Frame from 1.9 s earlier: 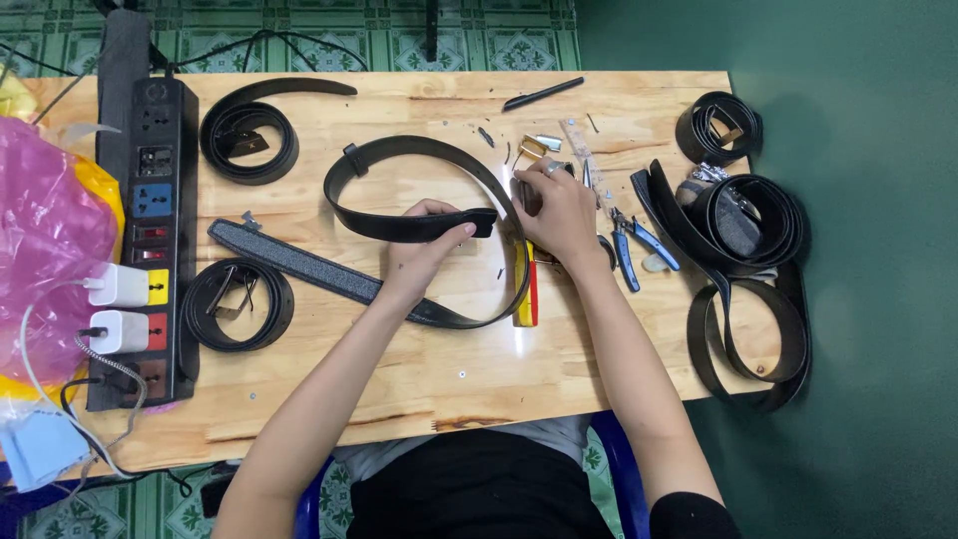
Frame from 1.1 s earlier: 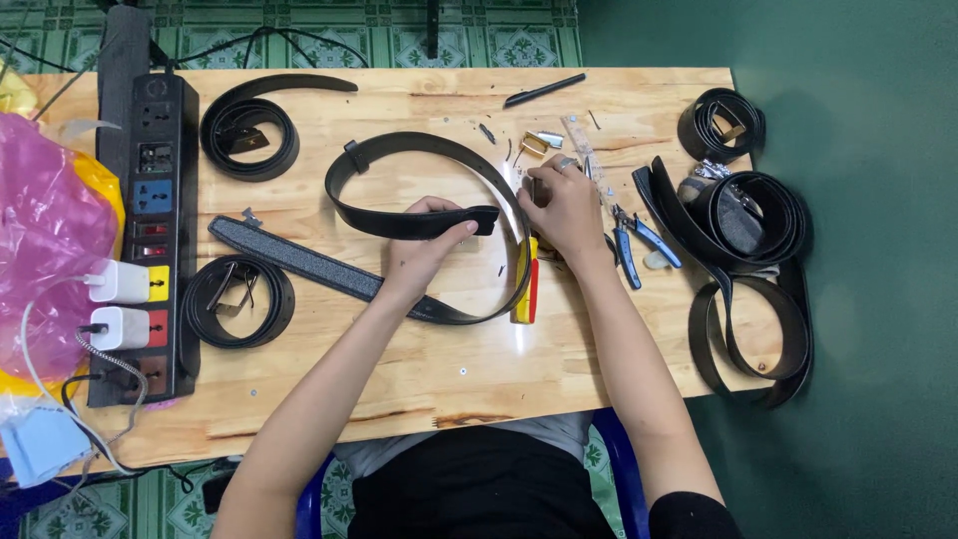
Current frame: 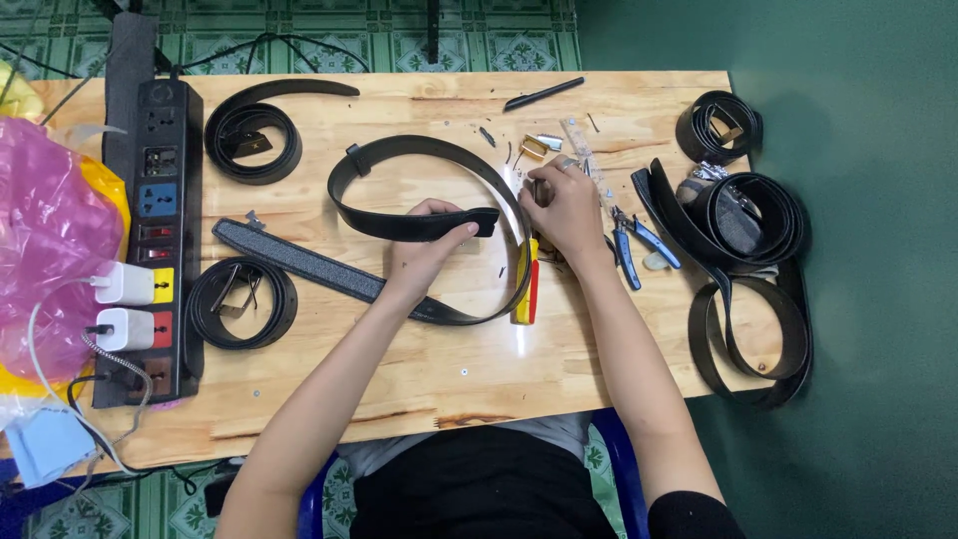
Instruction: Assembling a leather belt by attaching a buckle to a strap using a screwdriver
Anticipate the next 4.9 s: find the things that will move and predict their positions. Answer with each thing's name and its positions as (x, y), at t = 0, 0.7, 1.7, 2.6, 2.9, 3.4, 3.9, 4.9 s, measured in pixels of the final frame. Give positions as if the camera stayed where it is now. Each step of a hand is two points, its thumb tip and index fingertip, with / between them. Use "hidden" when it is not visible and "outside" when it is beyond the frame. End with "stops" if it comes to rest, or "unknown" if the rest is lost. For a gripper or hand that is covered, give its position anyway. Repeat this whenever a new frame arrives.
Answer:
left hand: (475, 227)/(462, 214) (474, 227)/(462, 214) (475, 227)/(461, 215) (460, 211)/(448, 201) (460, 211)/(448, 199) (448, 205)/(447, 199) (458, 215)/(449, 199) (479, 225)/(471, 208)
right hand: (524, 190)/(529, 178) (528, 187)/(529, 181) (526, 186)/(531, 186) (525, 199)/(541, 200) (528, 207)/(538, 205) (563, 166)/(569, 179) (598, 152)/(597, 168) (573, 216)/(570, 180)

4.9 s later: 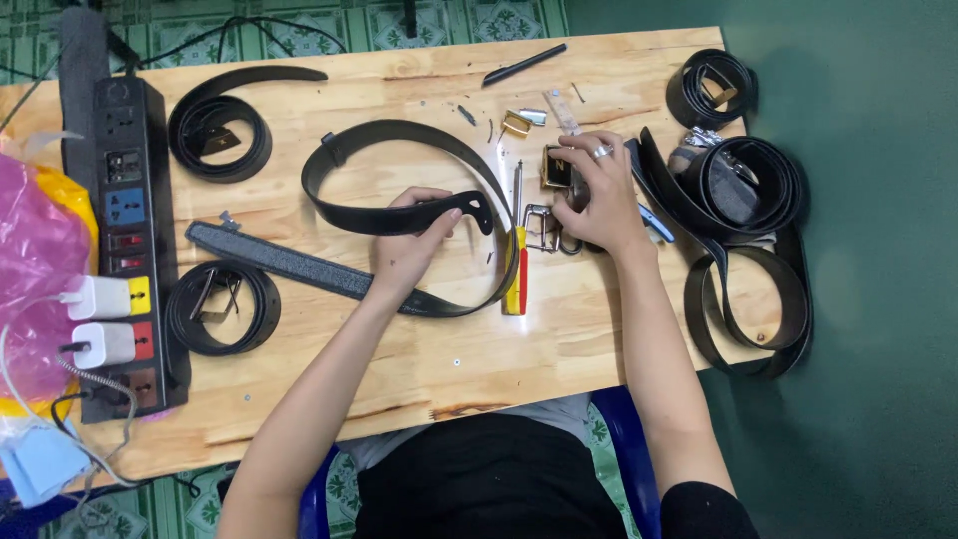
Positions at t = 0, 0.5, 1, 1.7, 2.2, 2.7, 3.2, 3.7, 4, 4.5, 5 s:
black leather belt strap: (380, 222) (380, 221) (379, 219) (377, 220) (371, 222) (375, 222) (374, 223) (376, 229) (375, 226) (378, 230) (392, 257)
silver pin buckle: (542, 229) (542, 229) (555, 261) (562, 297) (578, 291) (505, 220) (501, 247) (496, 233) (524, 216) (503, 244) (499, 259)
right hand: (557, 195)/(551, 157) (579, 177)/(572, 179) (549, 218)/(551, 210) (554, 274)/(555, 266) (572, 287)/(576, 281) (494, 192)/(500, 186) (483, 228)/(486, 221) (498, 219)/(489, 200) (526, 186)/(526, 166) (477, 234)/(482, 208) (481, 238)/(473, 223)

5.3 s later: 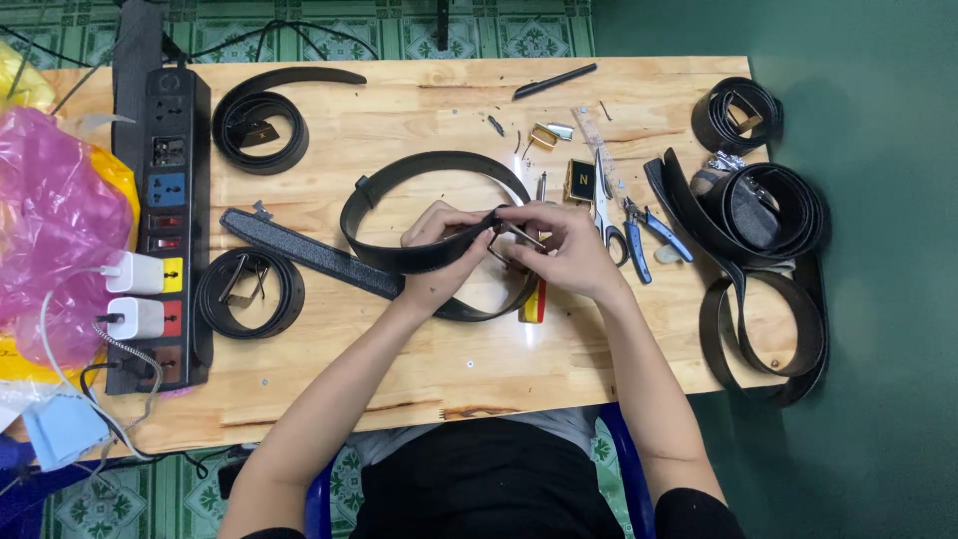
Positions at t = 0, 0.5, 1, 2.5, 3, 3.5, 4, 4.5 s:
black leather belt strap: (419, 258) (393, 238) (387, 233) (400, 228) (402, 222) (403, 223) stops
silver pin buckle: (516, 249) (508, 229) (506, 222) (507, 247) (508, 256) stops
left hand: (488, 227)/(478, 219) (463, 211)/(450, 210) (462, 208)/(446, 206) (474, 222)/(468, 210) (475, 215)/(481, 212) (478, 215)/(482, 210) (478, 220)/(482, 212) (494, 236)/(489, 210)
right hand: (507, 251)/(497, 213) (512, 221)/(520, 203) (518, 213)/(522, 192) (499, 235)/(503, 222) (493, 237)/(487, 226) (488, 242)/(486, 227) (491, 241)/(484, 226) (495, 239)/(489, 226)

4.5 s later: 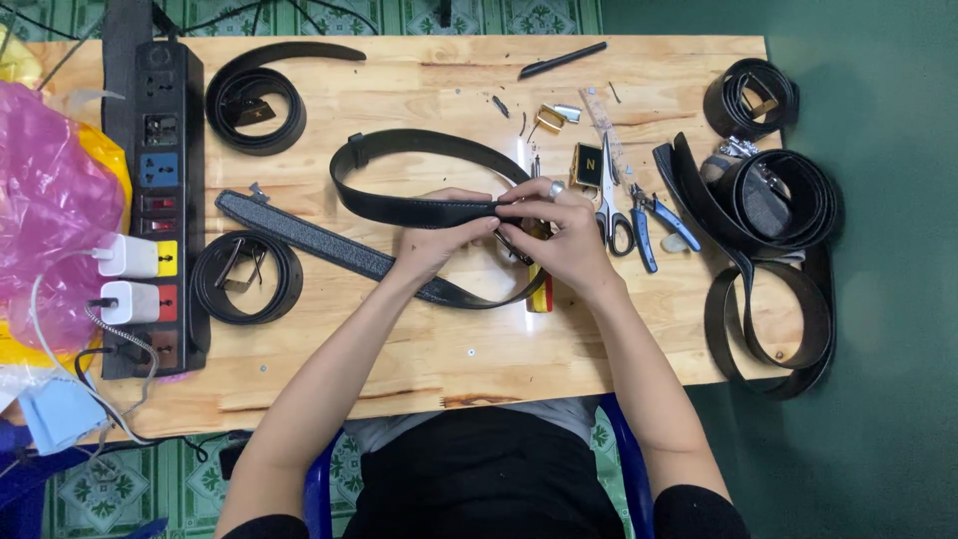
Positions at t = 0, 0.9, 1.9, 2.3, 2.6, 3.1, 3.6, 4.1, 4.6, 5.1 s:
black leather belt strap: (410, 213) (392, 206) (383, 204) (377, 206) (376, 205) (378, 207) (378, 209) (375, 210) (377, 212) (381, 222)
silver pin buckle: (516, 246) (495, 171) (479, 165) (467, 169) (468, 167) (470, 168) (469, 174) (468, 175) (469, 175) (462, 170)
yellow and red screwdriver: (539, 275) (539, 275) (539, 275) (508, 279) (513, 276) (467, 320) (438, 323) stops
left hand: (499, 222)/(494, 195) (466, 184)/(456, 159) (449, 177)/(444, 160) (443, 180)/(444, 163) (441, 179)/(446, 165) (442, 188)/(452, 166) (448, 191)/(455, 171) stops
right hand: (501, 225)/(495, 211) (586, 159)/(585, 144) (528, 324)/(556, 258) (517, 293)/(546, 256) (534, 285)/(555, 257) (517, 330)/(529, 293) (499, 333)/(513, 294) (495, 329)/(511, 290) (496, 330)/(511, 292) (509, 317)/(512, 282)

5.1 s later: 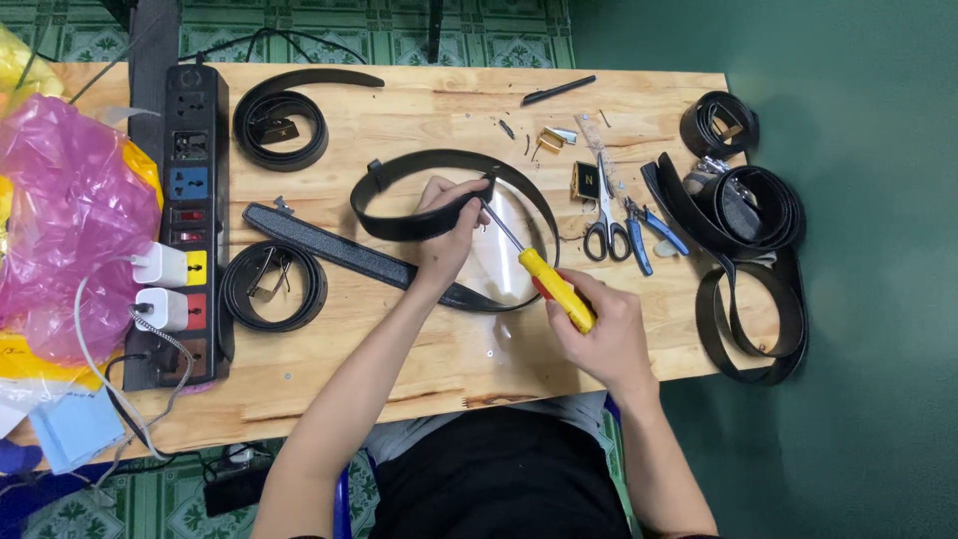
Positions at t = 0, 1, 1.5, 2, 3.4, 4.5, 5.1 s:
silver pin buckle: (493, 178) (473, 161) stops
yellow and red screwdriver: (543, 273) (553, 198) (553, 197) (543, 198) (548, 197) stops
left hand: (476, 197)/(486, 182) (458, 189)/(461, 160) (457, 185)/(459, 158) (454, 182)/(456, 156) (457, 185)/(464, 163) stops
right hand: (547, 304)/(547, 273) (596, 192)/(604, 180) (591, 197)/(597, 179) (588, 204)/(602, 168) (587, 213)/(593, 188) (600, 198)/(602, 188) (603, 190)/(597, 203)

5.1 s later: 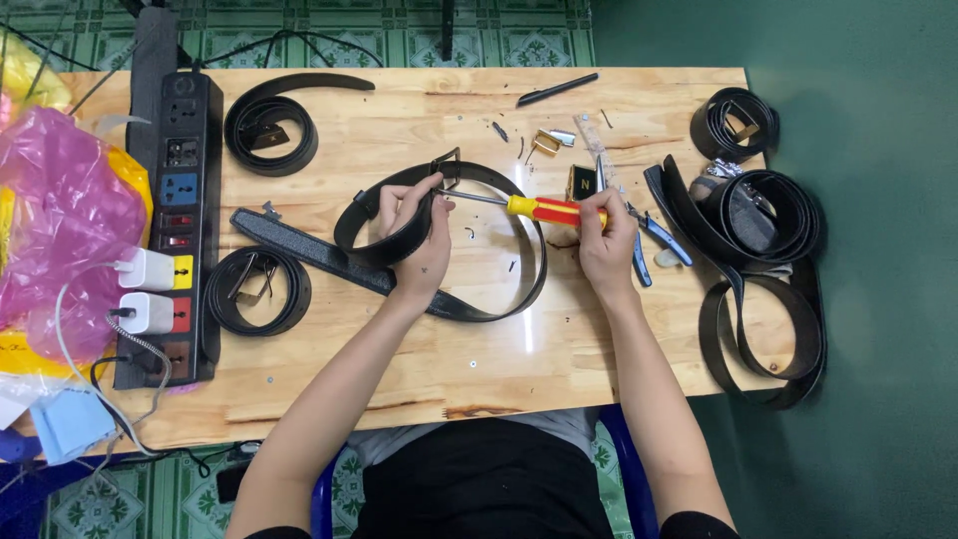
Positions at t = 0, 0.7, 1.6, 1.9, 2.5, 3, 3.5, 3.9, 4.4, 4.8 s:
right hand: (586, 199)/(582, 212) (576, 206)/(578, 234) (588, 201)/(599, 186) (582, 206)/(594, 189) (568, 210)/(593, 183) (574, 203)/(575, 190) (566, 215)/(578, 187) (574, 208)/(579, 192) (565, 213)/(570, 199) (555, 224)/(577, 188)

